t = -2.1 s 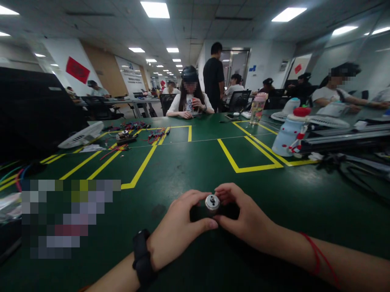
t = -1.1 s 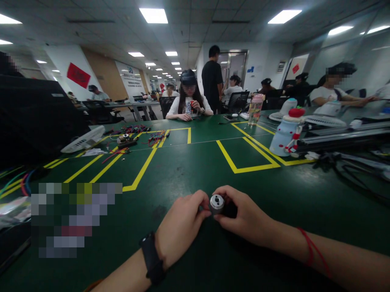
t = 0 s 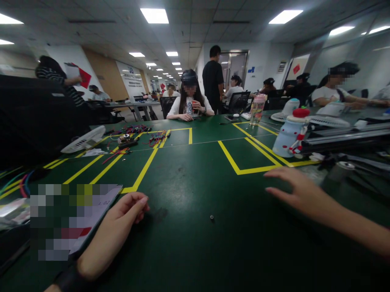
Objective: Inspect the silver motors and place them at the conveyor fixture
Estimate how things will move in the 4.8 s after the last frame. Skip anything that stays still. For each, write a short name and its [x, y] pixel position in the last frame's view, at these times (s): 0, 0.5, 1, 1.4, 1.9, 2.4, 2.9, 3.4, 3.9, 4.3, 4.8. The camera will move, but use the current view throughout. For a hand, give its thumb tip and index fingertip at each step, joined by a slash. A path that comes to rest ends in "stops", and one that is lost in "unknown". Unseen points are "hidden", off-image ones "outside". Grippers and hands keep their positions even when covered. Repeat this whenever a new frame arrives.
silver cylindrical motor: [341, 171] [341, 171] [341, 171] [341, 171] [334, 171] [337, 167] [215, 213] [205, 203] [211, 208] [213, 208] [220, 203]
tiny dark metal ring: [211, 217] hidden hidden hidden hidden hidden hidden hidden [211, 202] [212, 201] [207, 194]
left hand: [149, 199]/[150, 202] [151, 204]/[152, 206] [151, 205]/[152, 206] [150, 206]/[152, 207] [150, 206]/[150, 208] [150, 206]/[150, 208] [213, 222]/[217, 201] [205, 216]/[205, 203] [216, 221]/[216, 206] [208, 198]/[211, 202] [209, 196]/[212, 198]
right hand: [272, 190]/[270, 175] [259, 181]/[258, 180] [346, 163]/[357, 164] [345, 160]/[354, 163] [337, 168]/[349, 164] [323, 164]/[336, 157] [223, 202]/[213, 201] [223, 198]/[214, 200] [219, 217]/[214, 197] [215, 222]/[207, 199] [220, 214]/[214, 196]

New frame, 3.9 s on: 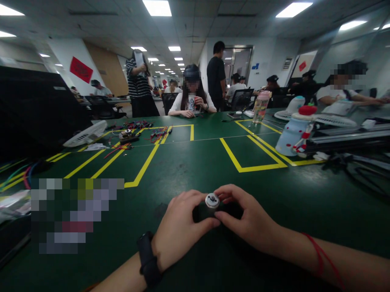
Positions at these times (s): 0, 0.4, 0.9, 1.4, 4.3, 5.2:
silver cylindrical motor: [212, 204] [214, 204] [222, 199] [225, 197] [354, 171] [219, 218]
tiny dark metal ring: [212, 198] [213, 197] [209, 190] [215, 208] hidden hidden
left hand: [217, 217]/[217, 202] [209, 194]/[213, 198] [210, 192]/[213, 194] [212, 204]/[216, 200] [153, 201]/[157, 197] [225, 234]/[217, 221]
right hand: [220, 214]/[215, 193] [215, 218]/[208, 195] [221, 210]/[215, 192] [225, 207]/[219, 188] [340, 170]/[358, 169] [221, 202]/[212, 220]

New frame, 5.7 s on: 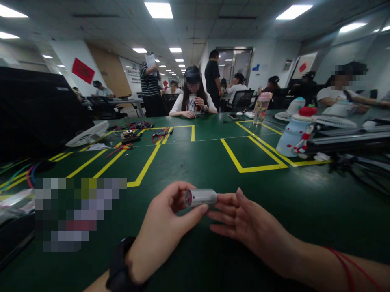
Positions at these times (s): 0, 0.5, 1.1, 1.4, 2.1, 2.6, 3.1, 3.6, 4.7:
silver cylindrical motor: [202, 198] [213, 209] [220, 204] [222, 205] [336, 170] [335, 172] stops
tiny dark metal ring: hidden [213, 203] hidden hidden [212, 213] hidden hidden hidden hidden
left hand: [205, 205]/[199, 193] [219, 222]/[218, 208] [208, 198]/[211, 197] [214, 214]/[217, 210] [160, 201]/[165, 202] [163, 206]/[170, 198] [165, 205]/[171, 200] [164, 206]/[170, 204] [165, 208]/[169, 207]
right hand: [236, 189]/[214, 197] [219, 217]/[213, 200] [223, 213]/[218, 193] [223, 217]/[218, 197] [320, 168]/[333, 156] [225, 201]/[222, 201] [343, 163]/[344, 164] [345, 161]/[348, 163] [340, 162]/[346, 163]

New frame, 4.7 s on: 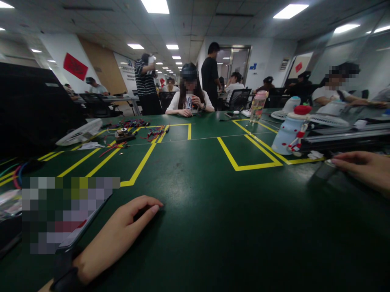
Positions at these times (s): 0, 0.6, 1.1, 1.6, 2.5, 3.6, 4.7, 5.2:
silver cylindrical motor: [326, 170] [285, 165] [216, 223] [205, 202] [209, 204] [328, 166] stops
tiny dark metal ring: hidden hidden hidden [206, 193] hidden [207, 210] hidden hidden
left hand: [159, 207]/[163, 207] [169, 210]/[173, 200] [214, 228]/[217, 214] [210, 214]/[206, 198] [203, 189]/[206, 191] [156, 196]/[157, 201] [156, 200]/[157, 202] [157, 200]/[158, 201]
right hand: [332, 160]/[338, 160] [292, 164]/[294, 159] [220, 202]/[213, 219] [229, 219]/[210, 195] [212, 218]/[210, 186] [314, 165]/[329, 153] [217, 195]/[214, 194] [337, 158]/[339, 158]

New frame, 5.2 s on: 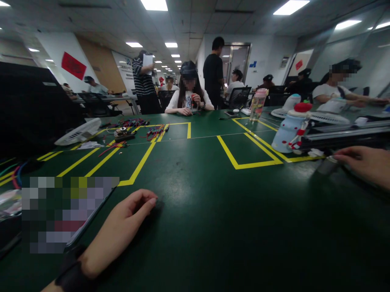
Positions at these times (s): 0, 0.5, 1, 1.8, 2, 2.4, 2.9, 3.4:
silver cylindrical motor: [328, 165] [328, 165] [328, 165] [330, 166] [331, 165] [239, 191] [214, 223] [199, 198]
left hand: [157, 199]/[158, 200] [157, 200]/[158, 201] [156, 200]/[157, 200] [155, 200]/[157, 202] [155, 201]/[156, 202] [198, 218]/[202, 192] [215, 230]/[219, 213] [201, 209]/[196, 197]

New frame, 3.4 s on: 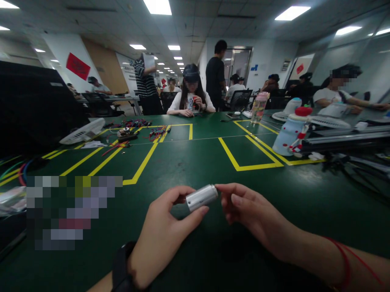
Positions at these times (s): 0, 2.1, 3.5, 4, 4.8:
silver cylindrical motor: [202, 198] [338, 168] [334, 170] stops
left hand: [204, 208]/[198, 197] [151, 191]/[157, 191] [153, 194]/[157, 194] [151, 196]/[155, 194] [153, 196]/[158, 196]
right hand: [231, 196]/[218, 190] [323, 164]/[336, 153] [340, 162]/[352, 162] [342, 162]/[347, 164] [323, 171]/[337, 163]

